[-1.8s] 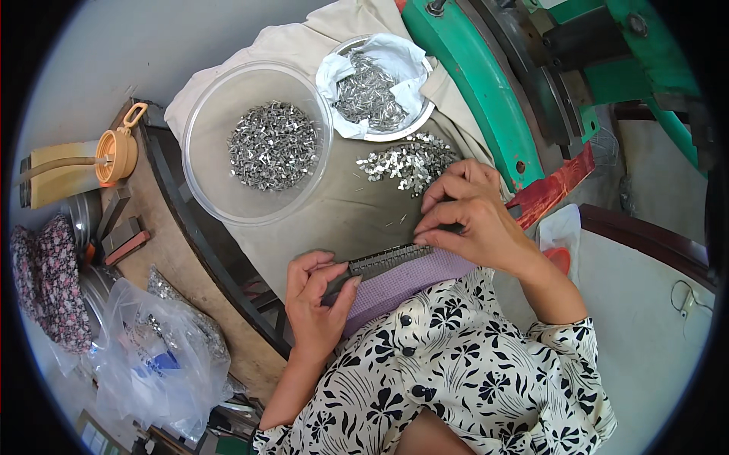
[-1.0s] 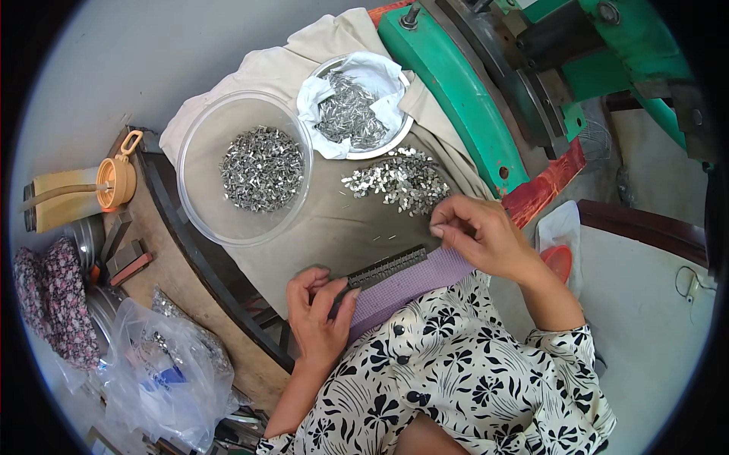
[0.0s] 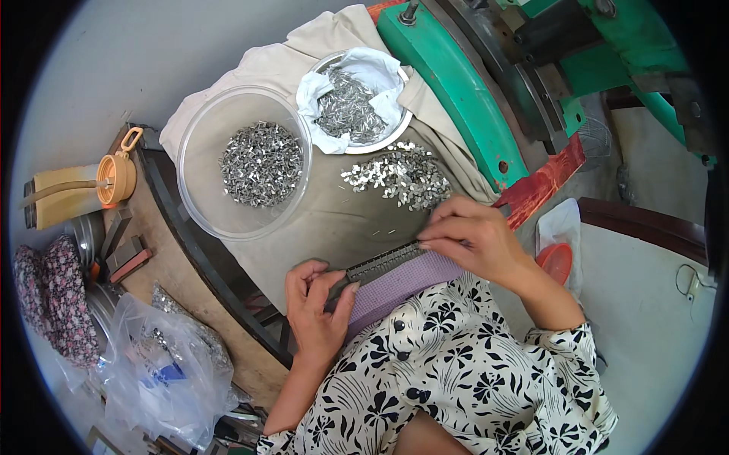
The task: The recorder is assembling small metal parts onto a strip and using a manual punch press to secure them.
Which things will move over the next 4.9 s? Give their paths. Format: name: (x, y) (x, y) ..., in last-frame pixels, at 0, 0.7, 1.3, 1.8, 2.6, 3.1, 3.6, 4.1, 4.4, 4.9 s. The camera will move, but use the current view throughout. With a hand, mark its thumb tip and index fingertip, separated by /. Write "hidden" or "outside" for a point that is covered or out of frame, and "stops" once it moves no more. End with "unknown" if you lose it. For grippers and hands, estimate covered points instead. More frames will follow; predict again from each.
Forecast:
slotted metal jig bar: (376, 267) (372, 266) (367, 261) (369, 263) (388, 279) (388, 266) (555, 139) (560, 163) (559, 173) (528, 104)
flat dark metal strip: hidden (452, 245) (375, 269) (374, 271) (389, 273) (387, 259) (560, 138) (564, 164) (562, 173) (532, 104)
left hand: (351, 287)/(338, 275) (331, 280)/(324, 286) (346, 280)/(335, 285) (349, 285)/(338, 290) (354, 302)/(354, 280) (347, 283)/(355, 263) (521, 117)/(543, 106) (544, 132)/(547, 130) (547, 136)/(548, 135) (530, 163)/(553, 139)
right hand: (428, 248)/(424, 238) (472, 256)/(472, 234) (408, 271)/(396, 254) (412, 273)/(396, 255) (425, 273)/(423, 254) (424, 258)/(423, 240) (571, 174)/(583, 163) (566, 197)/(578, 187) (565, 206)/(576, 195) (542, 162)/(554, 147)

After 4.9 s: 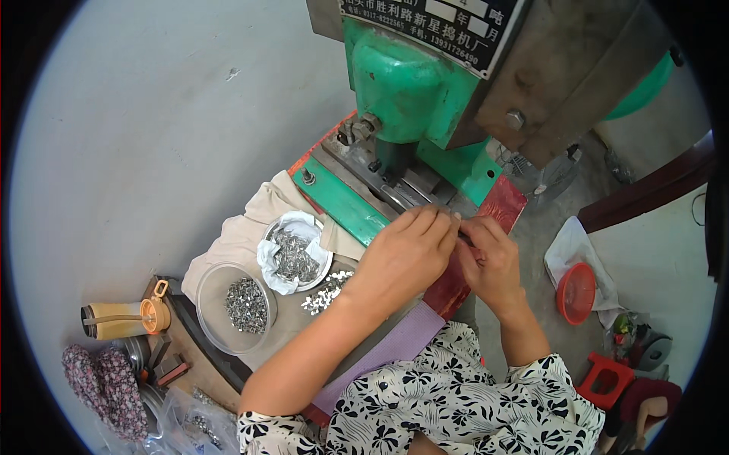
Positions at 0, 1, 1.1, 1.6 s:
slotted metal jig bar: (419, 201) (406, 197) stops
flat dark metal strip: (423, 199) (409, 194) stops
left hand: (433, 251)/(449, 220) (430, 244)/(435, 213) (429, 242)/(435, 214) (430, 237)/(442, 211)
right hand: (454, 241)/(458, 224) (433, 174)/(428, 171) (432, 172)/(429, 171) (438, 172)/(432, 173)

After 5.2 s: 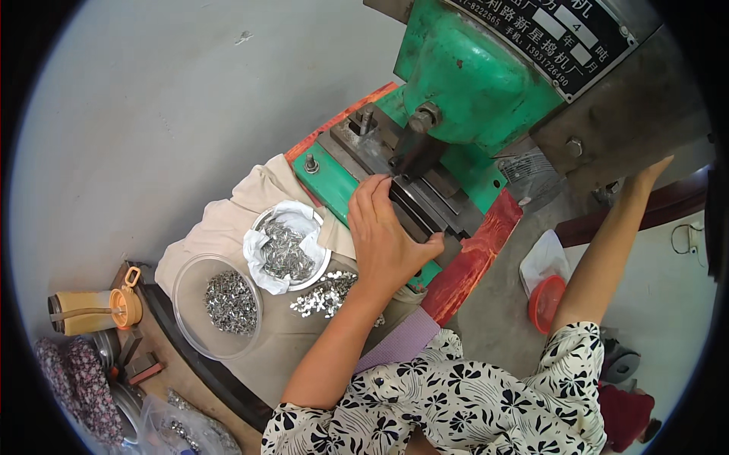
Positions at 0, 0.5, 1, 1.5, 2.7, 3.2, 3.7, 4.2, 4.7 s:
slotted metal jig bar: (416, 210) (417, 210) (421, 203) hidden (313, 374) (347, 370) stops
flat dark metal strip: (429, 205) (438, 204) (444, 201) (492, 243) (403, 326) (429, 300) (420, 304) stops
left hand: (429, 233)/(389, 179) (433, 236)/(390, 173) (437, 225)/(397, 171) (423, 314)/(418, 286) (309, 367)/(316, 356) (341, 381)/(324, 372) (333, 364)/(329, 358) (337, 365)/(332, 362) (336, 367)/(331, 365)
right hand: (660, 118)/(659, 106) (474, 172)/(470, 167) (477, 193)/(474, 175) (510, 267)/(506, 263) (428, 301)/(429, 301) (442, 284)/(449, 270) (356, 342)/(354, 333) (345, 344)/(340, 338) (317, 274)/(317, 268)

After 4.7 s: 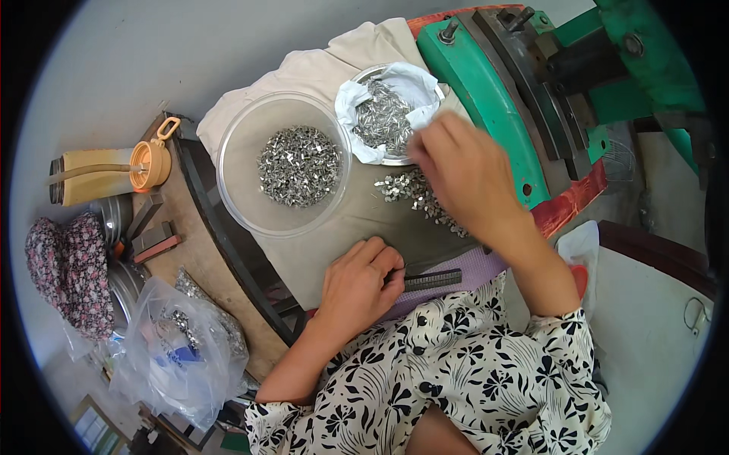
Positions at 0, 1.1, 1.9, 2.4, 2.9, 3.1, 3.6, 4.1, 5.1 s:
left hand: (394, 274)/(391, 270) (464, 282)/(467, 264) unknown
right hand: (419, 156)/(424, 147) (414, 230)/(413, 190) (417, 254)/(418, 246) (422, 251)/(422, 243) (404, 268)/(409, 262) (424, 289)/(423, 283) (407, 296)/(407, 282) (440, 267)/(438, 253) (434, 281)/(438, 273)

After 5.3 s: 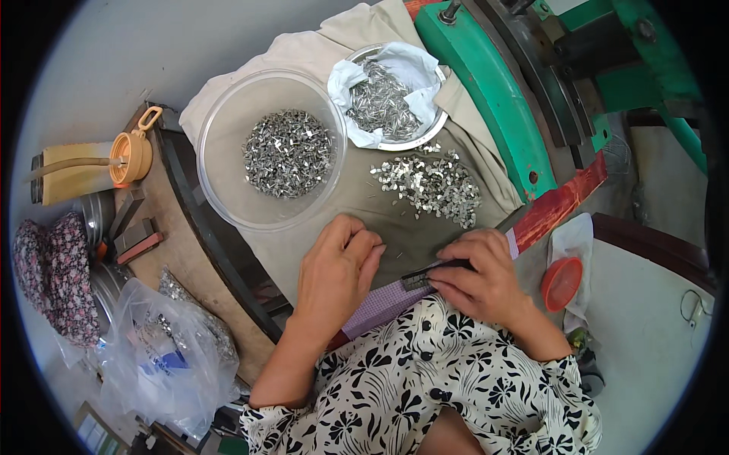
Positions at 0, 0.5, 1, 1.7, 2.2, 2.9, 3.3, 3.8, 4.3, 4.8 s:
left hand: (376, 253)/(371, 245) (377, 261)/(372, 254) (404, 293)/(403, 284) (401, 293)/(400, 284) (401, 294)/(397, 274) (386, 241)/(383, 228) (389, 215)/(384, 206) (379, 226)/(374, 221) (369, 224)/(372, 213) (368, 225)/(370, 213)
right hand: (438, 284)/(437, 273) (413, 227)/(411, 217) (439, 277)/(445, 269) (433, 288)/(433, 282) (428, 227)/(426, 217) (438, 276)/(442, 269) (440, 234)/(439, 224) (411, 212)/(411, 202) (436, 281)/(439, 276) (438, 236)/(429, 225)

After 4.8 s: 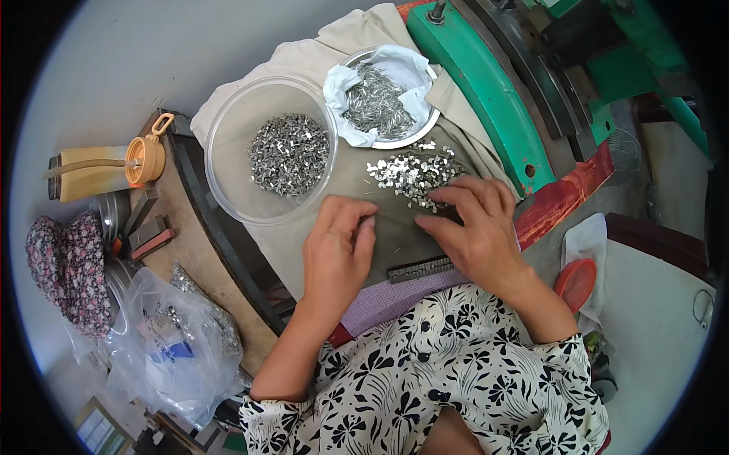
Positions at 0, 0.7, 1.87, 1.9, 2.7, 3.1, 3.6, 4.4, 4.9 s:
left hand: (367, 222)/(368, 211) (378, 247)/(378, 237) (391, 287)/(390, 280) (391, 286)/(391, 279) (397, 287)/(391, 273) (411, 285)/(405, 269) (379, 233)/(378, 223) (386, 206)/(383, 199) (378, 228)/(376, 222)
right hand: (437, 233)/(427, 221) (425, 226)/(425, 216) (439, 267)/(442, 259) (441, 270)/(443, 262) (369, 228)/(372, 220) (453, 265)/(456, 256) (439, 231)/(438, 220) (460, 268)/(467, 262) (443, 221)/(441, 212)

